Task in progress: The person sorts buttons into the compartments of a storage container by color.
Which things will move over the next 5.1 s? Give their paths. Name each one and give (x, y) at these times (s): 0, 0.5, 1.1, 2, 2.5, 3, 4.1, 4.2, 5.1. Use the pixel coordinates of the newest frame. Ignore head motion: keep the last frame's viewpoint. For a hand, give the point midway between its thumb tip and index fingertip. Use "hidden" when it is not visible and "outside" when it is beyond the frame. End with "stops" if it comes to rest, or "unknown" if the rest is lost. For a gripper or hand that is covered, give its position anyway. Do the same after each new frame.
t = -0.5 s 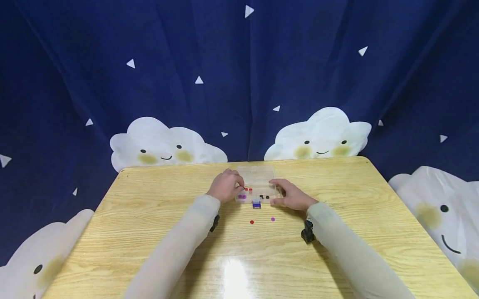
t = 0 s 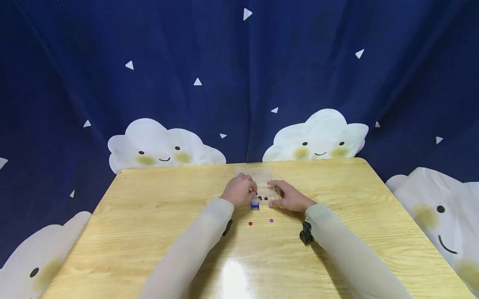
left hand: (258, 192) (265, 196) (266, 194) (273, 218) (274, 221) (273, 221) (271, 221) (270, 221) (257, 211)

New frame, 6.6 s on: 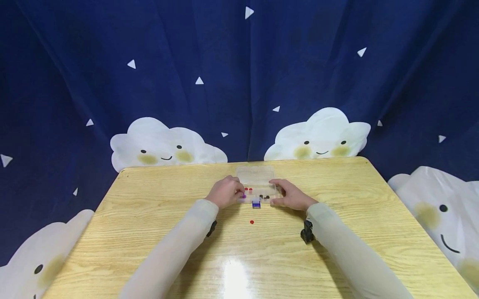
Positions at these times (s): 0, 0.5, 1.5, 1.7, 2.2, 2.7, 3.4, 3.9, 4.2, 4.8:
red button: (251, 222) (251, 222) (251, 222) (251, 222) (251, 222) (251, 222) (252, 222) (252, 221) (253, 220) (251, 205)
left hand: (245, 194) (247, 193) (250, 201) (253, 209) (254, 217) (255, 221) (254, 221) (254, 222) (254, 221) (251, 206)

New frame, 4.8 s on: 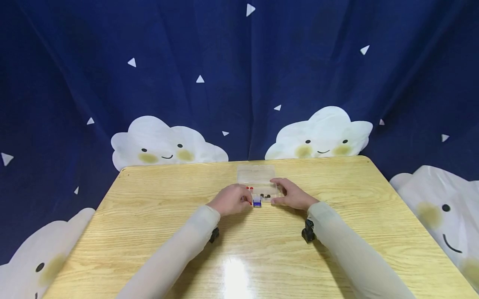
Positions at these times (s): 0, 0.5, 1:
red button: (251, 204) (250, 192) (251, 187)
left hand: (252, 205) (251, 192) (253, 185)

